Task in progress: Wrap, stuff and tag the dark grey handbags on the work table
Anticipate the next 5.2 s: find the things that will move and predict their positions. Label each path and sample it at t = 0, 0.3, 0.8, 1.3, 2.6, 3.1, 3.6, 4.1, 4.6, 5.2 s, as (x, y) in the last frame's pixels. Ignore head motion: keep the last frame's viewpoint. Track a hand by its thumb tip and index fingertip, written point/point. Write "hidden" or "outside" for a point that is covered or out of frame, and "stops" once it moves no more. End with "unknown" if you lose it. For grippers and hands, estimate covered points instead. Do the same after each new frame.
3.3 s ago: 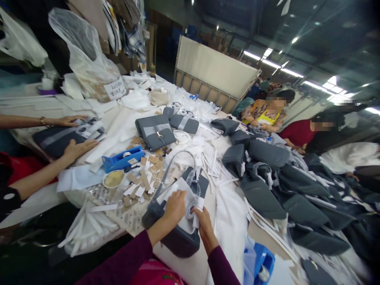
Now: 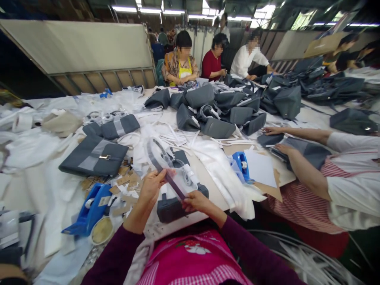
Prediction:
plastic-wrapped grey shoulder strap: (163, 172) (162, 169) (174, 170) (180, 175) (209, 161) (199, 160) (193, 160) (180, 168) (171, 173) (173, 175)
left hand: (169, 170)/(171, 171) (168, 170)/(170, 169) (188, 189)/(191, 189) (191, 193)/(191, 192) (210, 178)/(203, 170) (203, 170)/(204, 168) unknown
right hand: (181, 201)/(184, 202) (187, 179)/(179, 191) (187, 172)/(188, 183) (194, 190)/(190, 193) (214, 178)/(211, 181) (202, 181)/(205, 187) (196, 180)/(203, 186) (190, 189)/(191, 194) (178, 200)/(177, 201) (178, 197)/(177, 202)

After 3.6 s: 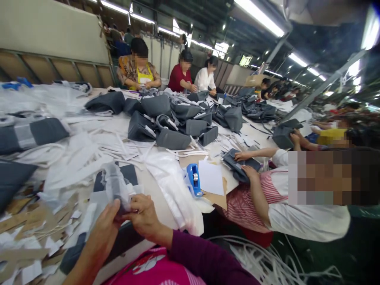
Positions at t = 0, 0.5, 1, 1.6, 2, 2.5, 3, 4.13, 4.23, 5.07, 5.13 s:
plastic-wrapped grey shoulder strap: (118, 188) (93, 203) (79, 212) (81, 216) (90, 215) (94, 207) (101, 204) (102, 202) (101, 201) (97, 213) (97, 213)
right hand: (123, 212)/(131, 219) (109, 229)/(109, 236) (83, 253)/(81, 255) (85, 246)/(82, 256) (93, 235)/(90, 239) (97, 225)/(90, 226) unknown

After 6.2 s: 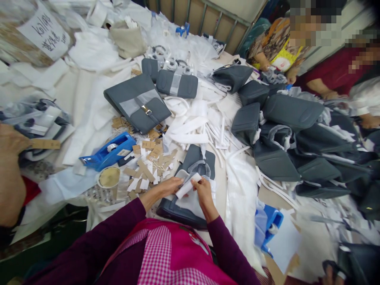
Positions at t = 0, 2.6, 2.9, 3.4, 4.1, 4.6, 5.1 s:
brown cardboard strip: hidden (182, 177) (197, 201) (186, 196) (185, 193) (183, 194) (189, 194)
left hand: (188, 182)/(188, 189) (186, 190)/(184, 191) (185, 192)/(182, 191) (184, 190)/(181, 185) (184, 187)/(180, 183) (186, 190)/(182, 188) (184, 190)/(180, 186)
right hand: (192, 180)/(194, 182) (189, 186)/(190, 189) (204, 206)/(205, 207) (188, 196)/(190, 194) (185, 185)/(184, 189) (182, 186)/(182, 190) (191, 200)/(190, 191)

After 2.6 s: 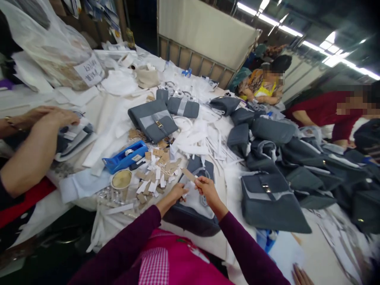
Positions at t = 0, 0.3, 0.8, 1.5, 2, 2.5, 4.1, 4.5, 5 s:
brown cardboard strip: (189, 176) (202, 200) (191, 198) (189, 197) (188, 198) (194, 195) (180, 187) (182, 191) (183, 193)
right hand: (196, 183)/(196, 187) (208, 205)/(209, 206) (193, 198)/(195, 196) (189, 190)/(189, 193) (187, 190)/(187, 194) (196, 201)/(195, 193) (184, 187)/(183, 187) (186, 190)/(185, 194) (188, 190)/(185, 192)

